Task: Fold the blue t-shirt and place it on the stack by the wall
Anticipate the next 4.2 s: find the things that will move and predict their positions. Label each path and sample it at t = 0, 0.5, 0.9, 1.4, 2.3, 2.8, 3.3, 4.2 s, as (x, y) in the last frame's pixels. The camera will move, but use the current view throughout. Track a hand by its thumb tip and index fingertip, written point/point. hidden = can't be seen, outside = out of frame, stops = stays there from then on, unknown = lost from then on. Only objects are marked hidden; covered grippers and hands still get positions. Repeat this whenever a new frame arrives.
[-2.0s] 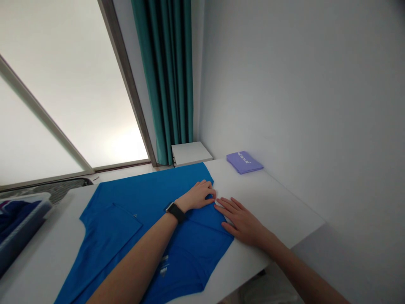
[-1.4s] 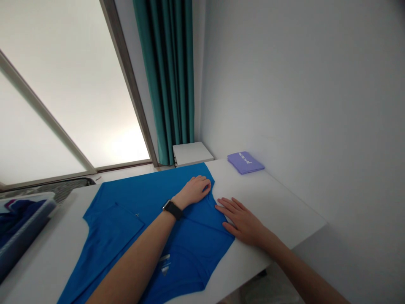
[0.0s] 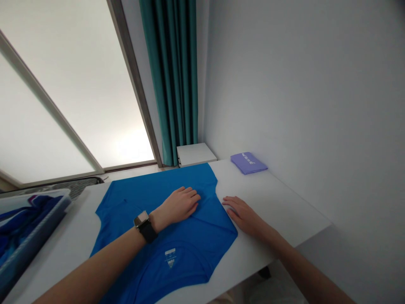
left hand: (198, 204)/(198, 204) (209, 213)/(211, 197) (203, 210)/(203, 195) (202, 211)/(202, 195) (200, 210)/(204, 196) (191, 194)/(194, 193) (200, 179)/(199, 183) (174, 188)/(177, 184)
right hand: (227, 209)/(220, 204) (212, 219)/(208, 201) (218, 199)/(214, 186) (209, 199)/(210, 185) (209, 201)/(206, 188) (211, 200)/(207, 190) (218, 191)/(211, 188) (217, 193)/(211, 190)

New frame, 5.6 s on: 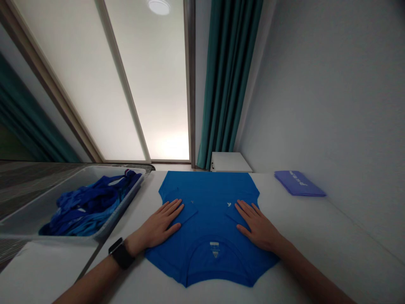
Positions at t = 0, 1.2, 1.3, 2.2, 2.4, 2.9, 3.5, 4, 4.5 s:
blue t-shirt: (211, 220) (210, 233) (211, 234) (210, 226) (210, 225) (210, 216) stops
left hand: (179, 225)/(185, 205) (173, 247)/(181, 220) (173, 249)/(181, 221) (188, 198)/(188, 186) (188, 195)/(187, 184) (186, 188)/(187, 182) (183, 184)/(185, 182) (168, 170)/(171, 168) (174, 165)/(176, 170)
right hand: (237, 225)/(234, 205) (242, 245)/(237, 218) (242, 247)/(237, 219) (227, 202)/(226, 191) (225, 196)/(225, 186) (216, 188)/(216, 181) (191, 186)/(190, 182) stops

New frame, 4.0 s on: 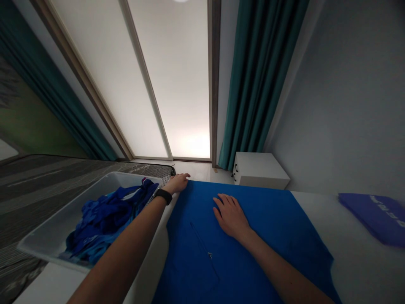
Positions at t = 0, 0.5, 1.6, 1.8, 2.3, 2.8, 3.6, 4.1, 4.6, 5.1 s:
left hand: (187, 179)/(190, 176) (194, 174)/(195, 180) (191, 199)/(195, 199) (189, 195)/(189, 191) (187, 195)/(189, 192) (182, 189)/(183, 187) (192, 178)/(192, 179) (195, 170)/(198, 169) (199, 185)/(200, 183) (199, 205)/(204, 201)
right hand: (214, 207)/(214, 198) (215, 206)/(213, 199) (215, 208)/(213, 199) (214, 207)/(213, 198) (196, 198)/(194, 195) (199, 195)/(197, 196) (200, 200)/(198, 201) (208, 190)/(203, 187) (203, 186)/(201, 185) (217, 171)/(215, 172)

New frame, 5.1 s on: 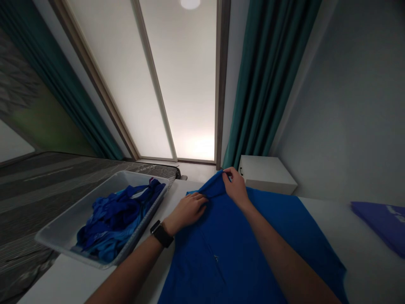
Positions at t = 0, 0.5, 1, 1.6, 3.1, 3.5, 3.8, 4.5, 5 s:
blue t-shirt: (245, 251) (246, 251) (245, 252) (244, 254) (238, 242) (235, 239) (235, 240) (239, 241) (235, 241)
left hand: (205, 206)/(210, 203) (194, 198)/(198, 193) (206, 204)/(204, 206) (204, 201)/(205, 201) (270, 197)/(275, 200) (271, 198)/(275, 201) (271, 198)/(275, 201) (273, 200)/(274, 195) (275, 203)/(276, 202)
right hand: (224, 173)/(222, 174) (212, 201)/(210, 203) (210, 204)/(208, 205) (230, 201)/(224, 201) (287, 202)/(279, 196) (292, 191)/(286, 188) (286, 190)/(281, 195) (286, 217)/(280, 220) (289, 189)/(283, 189)

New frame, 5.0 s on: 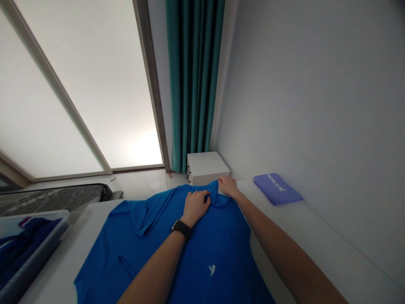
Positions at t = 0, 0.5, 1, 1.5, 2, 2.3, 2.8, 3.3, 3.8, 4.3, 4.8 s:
blue t-shirt: (178, 251) (178, 251) (178, 252) (178, 252) (177, 252) (177, 253) (178, 252) (178, 252) (179, 253) (182, 261) (183, 261)
left hand: (208, 198)/(210, 195) (207, 194)/(208, 189) (205, 195)/(208, 195) (205, 189)/(205, 196) (203, 191)/(205, 191) (205, 193)/(208, 193) (205, 193)/(207, 186) (206, 191)/(209, 191) (203, 188)/(206, 184) (196, 200)/(199, 201) (144, 237)/(146, 231)
right hand: (220, 180)/(216, 181) (215, 180)/(213, 179) (212, 195)/(209, 187) (215, 193)/(212, 193) (212, 194)/(207, 189) (208, 193)/(207, 191) (212, 193)/(211, 192) (211, 191)/(208, 190) (215, 190)/(213, 190) stops

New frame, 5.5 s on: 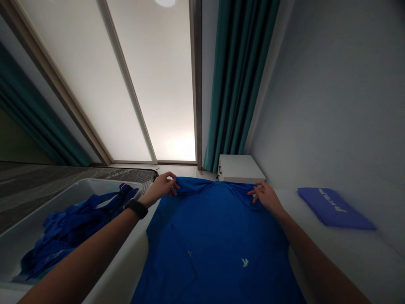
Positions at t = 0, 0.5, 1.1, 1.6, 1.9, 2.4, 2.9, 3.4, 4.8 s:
blue t-shirt: (216, 242) (217, 230) (216, 230) (216, 232) (217, 232) (216, 232) (216, 234) (217, 245) (216, 248)
left hand: (179, 180)/(177, 180) (169, 153)/(169, 151) (169, 157)/(168, 154) (167, 154)/(166, 155) (168, 156)/(165, 156) (171, 157)/(171, 157) (169, 161)/(170, 161) (165, 190)/(163, 192) (162, 203)/(161, 203)
right hand: (253, 186)/(254, 185) (265, 161)/(266, 158) (267, 158)/(269, 159) (268, 159)/(268, 161) (267, 161)/(271, 162) (263, 165)/(265, 163) (265, 172)/(265, 169) (275, 198)/(276, 206) (274, 213)/(271, 211)

